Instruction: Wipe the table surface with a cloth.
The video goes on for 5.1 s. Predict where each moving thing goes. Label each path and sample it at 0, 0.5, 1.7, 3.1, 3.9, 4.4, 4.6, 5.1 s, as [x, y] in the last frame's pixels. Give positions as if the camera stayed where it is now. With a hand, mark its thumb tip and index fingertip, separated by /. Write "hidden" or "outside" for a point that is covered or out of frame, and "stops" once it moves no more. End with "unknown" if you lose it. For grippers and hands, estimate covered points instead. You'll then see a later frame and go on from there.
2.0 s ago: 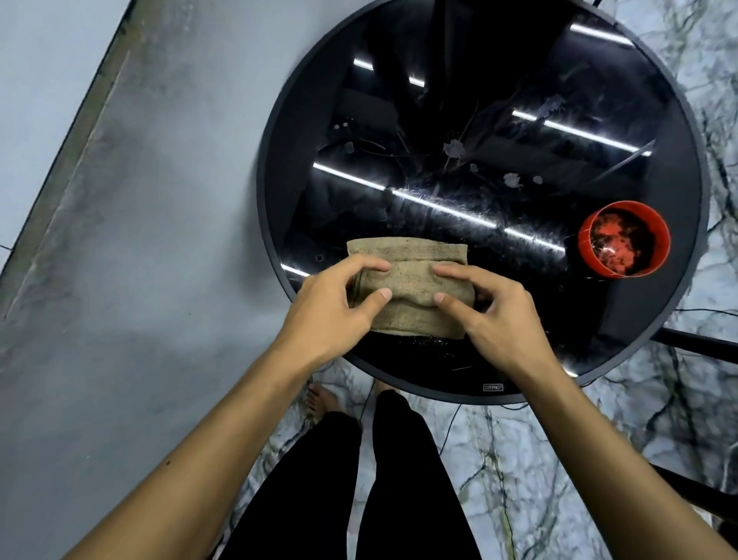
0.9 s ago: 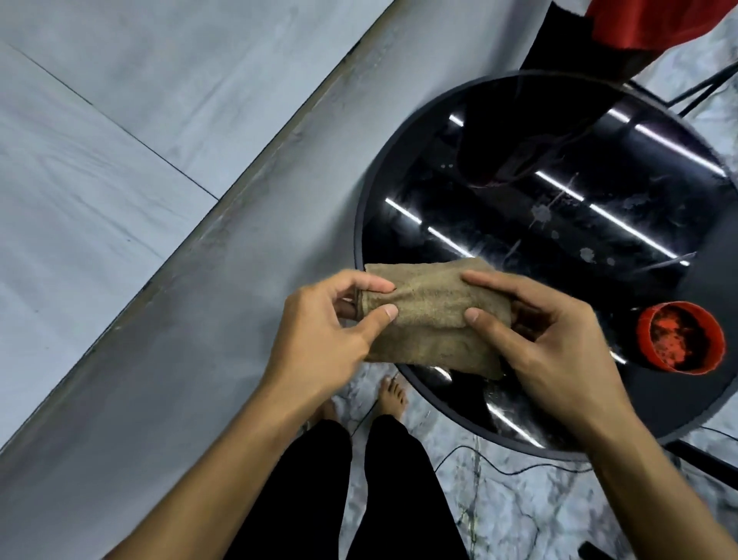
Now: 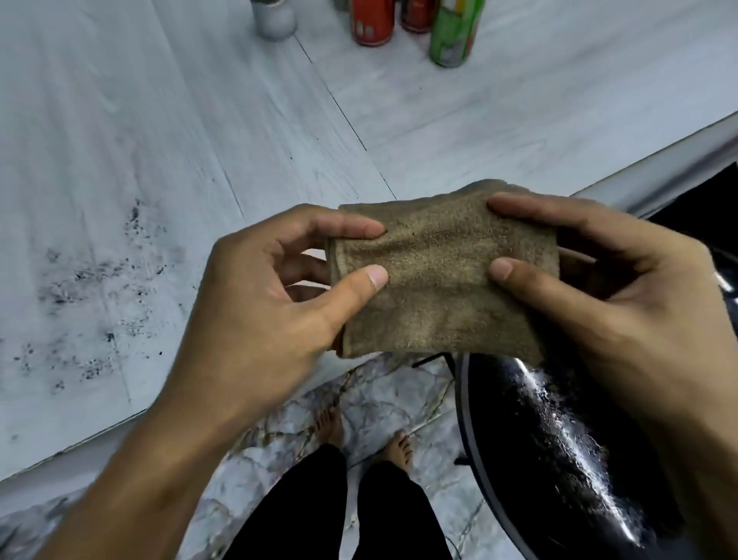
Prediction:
folded olive-brown cloth: [441, 272] [279, 190] [265, 220] [254, 212] [257, 219] [233, 201] [208, 194] [140, 222]
left hand: [391, 277]/[382, 241] [225, 201]/[210, 148] [233, 245]/[219, 166] [122, 154]/[155, 110] [104, 139]/[144, 104] [101, 143]/[137, 103] [97, 143]/[132, 102] [83, 139]/[122, 104]
right hand: [503, 272]/[508, 212] [338, 179]/[326, 104] [318, 228]/[293, 165] [205, 188]/[267, 145] [205, 189]/[256, 149] [177, 162]/[225, 129] [144, 157]/[194, 124] [68, 194]/[117, 156]

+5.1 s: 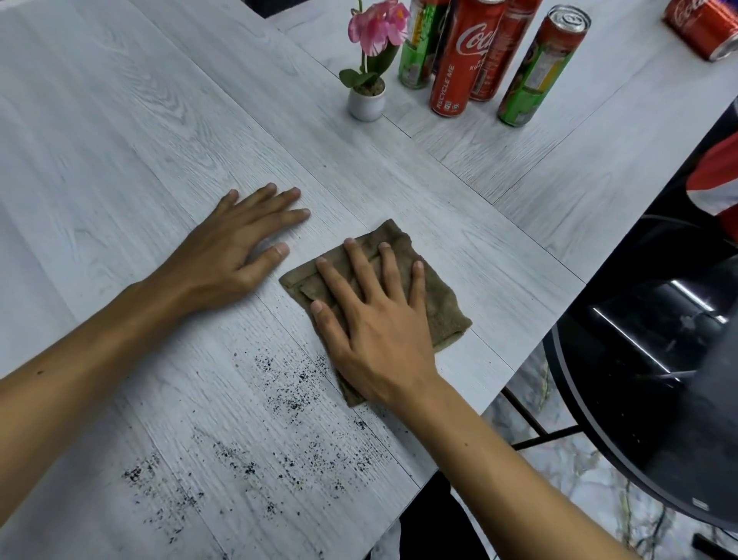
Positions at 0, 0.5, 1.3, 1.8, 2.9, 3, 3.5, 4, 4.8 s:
folded olive-brown cloth: [374, 309] [378, 355] [452, 356] [415, 306] [337, 449] [361, 447] [432, 387] [376, 346] [241, 419]
left hand: [284, 244]/[306, 207] [287, 259]/[304, 215] [288, 282]/[301, 230] [261, 272]/[277, 230] [246, 288]/[269, 249] [252, 292]/[272, 248] [253, 309]/[266, 256] [203, 314]/[227, 268] [146, 343]/[180, 297]
right hand: [318, 298]/[325, 254] [320, 355]/[331, 302] [407, 329]/[434, 283] [363, 277]/[380, 239] [285, 460]/[282, 404] [311, 452]/[311, 394] [383, 365]/[399, 307] [312, 325]/[338, 279] [153, 429]/[179, 359]

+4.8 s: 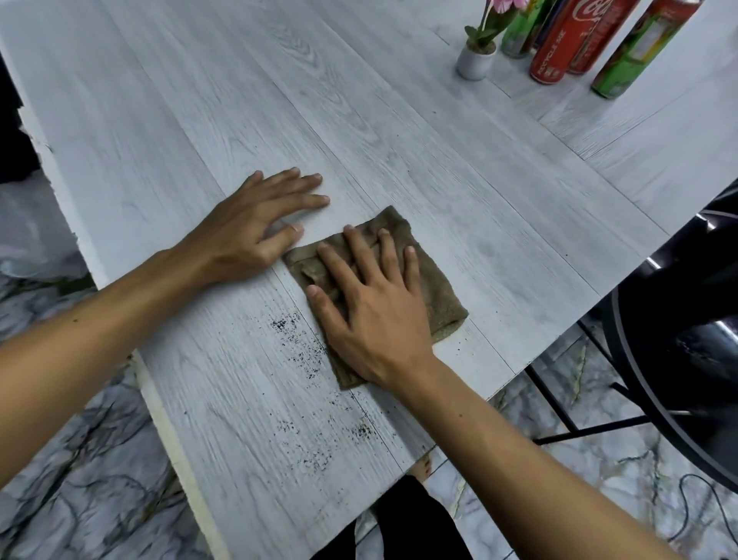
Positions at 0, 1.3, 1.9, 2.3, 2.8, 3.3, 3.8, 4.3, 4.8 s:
folded olive-brown cloth: [374, 294] [486, 333] [423, 320] [360, 336] [298, 384] [275, 469] [307, 486] [303, 475] [374, 431]
left hand: [300, 226]/[325, 196] [309, 244]/[330, 208] [285, 252]/[306, 220] [274, 260]/[294, 222] [266, 270]/[283, 227] [260, 292]/[275, 245] [269, 303]/[283, 254] [268, 322]/[279, 269] [277, 335]/[286, 282]
right hand: [313, 283]/[325, 241] [445, 301]/[465, 259] [377, 288]/[384, 248] [298, 322]/[307, 276] [230, 397]/[233, 336] [206, 518]/[197, 450] [248, 542]/[236, 463] [242, 538]/[231, 459] [317, 464]/[309, 387]

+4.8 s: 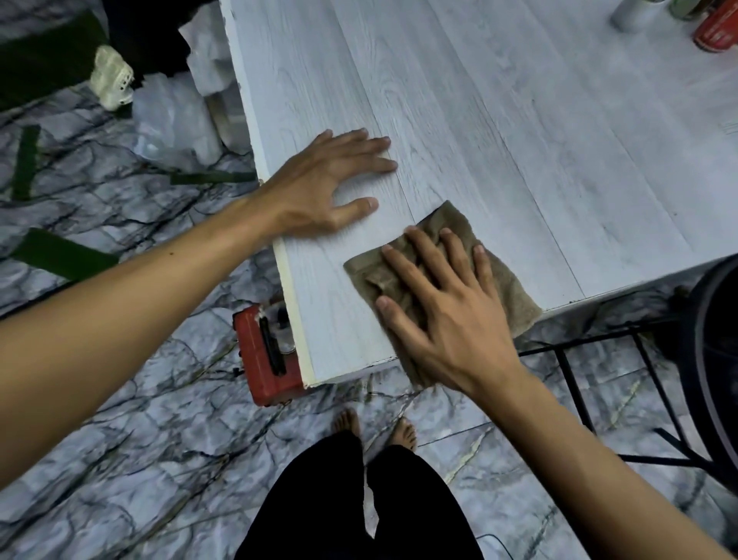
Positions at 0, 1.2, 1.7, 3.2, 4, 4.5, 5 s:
folded olive-brown cloth: [439, 293] [413, 231] [433, 261] [522, 170] [507, 254] [596, 243] [671, 200]
left hand: [375, 201]/[394, 161] [374, 152]/[395, 132] [396, 176]/[411, 137] [445, 116]/[461, 96] [474, 141]/[485, 113] [490, 151]/[501, 121] [514, 146]/[521, 109]
right hand: [386, 299]/[392, 246] [355, 234]/[362, 194] [377, 271]/[377, 235] [456, 174]/[450, 145] [462, 297]/[436, 270] [548, 273]/[513, 249] [597, 208]/[589, 169]

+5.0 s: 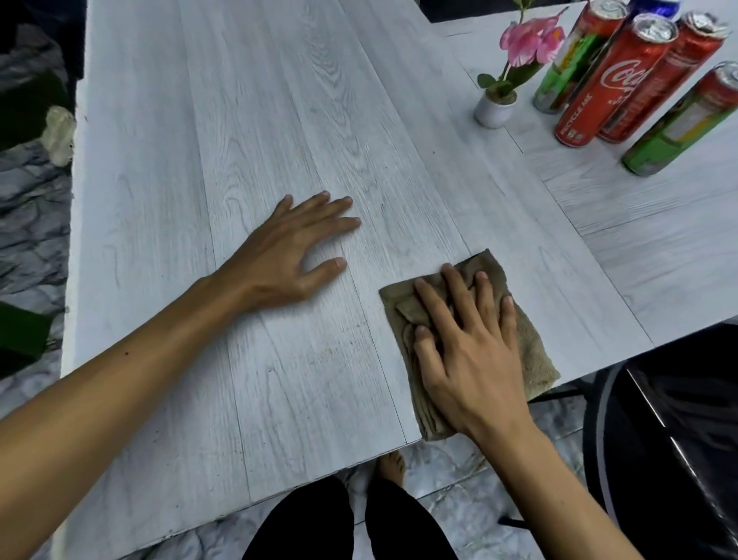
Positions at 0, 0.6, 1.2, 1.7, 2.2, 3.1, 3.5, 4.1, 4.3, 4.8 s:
folded olive-brown cloth: [466, 342] [461, 260] [409, 259] [391, 338] [472, 337] [507, 337] [514, 329] stops
left hand: [344, 259]/[357, 216] [347, 235]/[362, 197] [337, 210]/[356, 187] [363, 236]/[369, 200] [389, 237]/[398, 208] [440, 303]/[413, 234] [468, 329]/[443, 283] [477, 345]/[459, 313] [480, 341]/[466, 317] [478, 346]/[456, 319]
right hand: [423, 329]/[424, 280] [427, 240]/[430, 206] [357, 252]/[353, 222] [341, 352]/[323, 318] [413, 346]/[398, 305] [559, 268]/[563, 215] [534, 302]/[517, 247] [516, 318]/[494, 286] [521, 316]/[504, 289] [519, 319]/[502, 287]

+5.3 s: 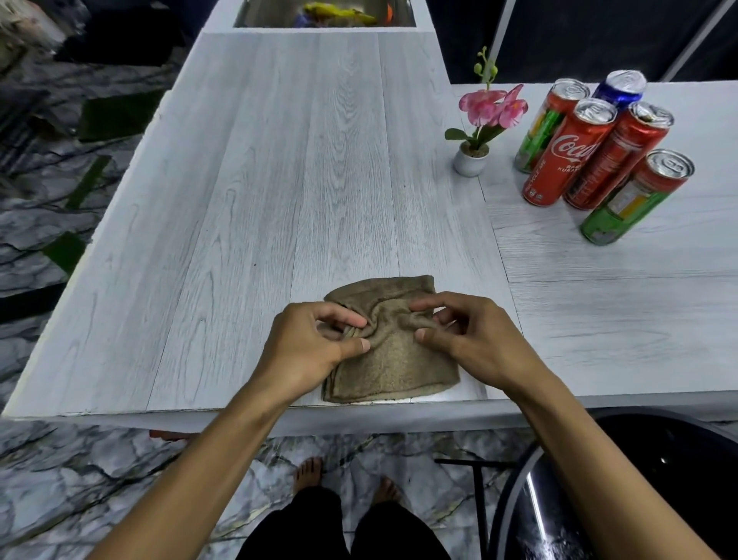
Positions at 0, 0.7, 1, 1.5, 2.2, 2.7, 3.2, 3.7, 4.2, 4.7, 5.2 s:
folded olive-brown cloth: [389, 338] [390, 340] [394, 342] [393, 374] [451, 429] outside outside outside outside outside outside
left hand: [372, 344]/[365, 326] [363, 345]/[356, 328] [363, 339]/[356, 319] [357, 379]/[347, 357] [409, 393]/[411, 367] [519, 521]/[537, 496] outside outside outside outside outside
right hand: [417, 333]/[412, 306] [421, 340]/[414, 309] [430, 342]/[423, 315] [430, 368]/[425, 342] [499, 443]/[512, 407] outside outside outside outside outside outside

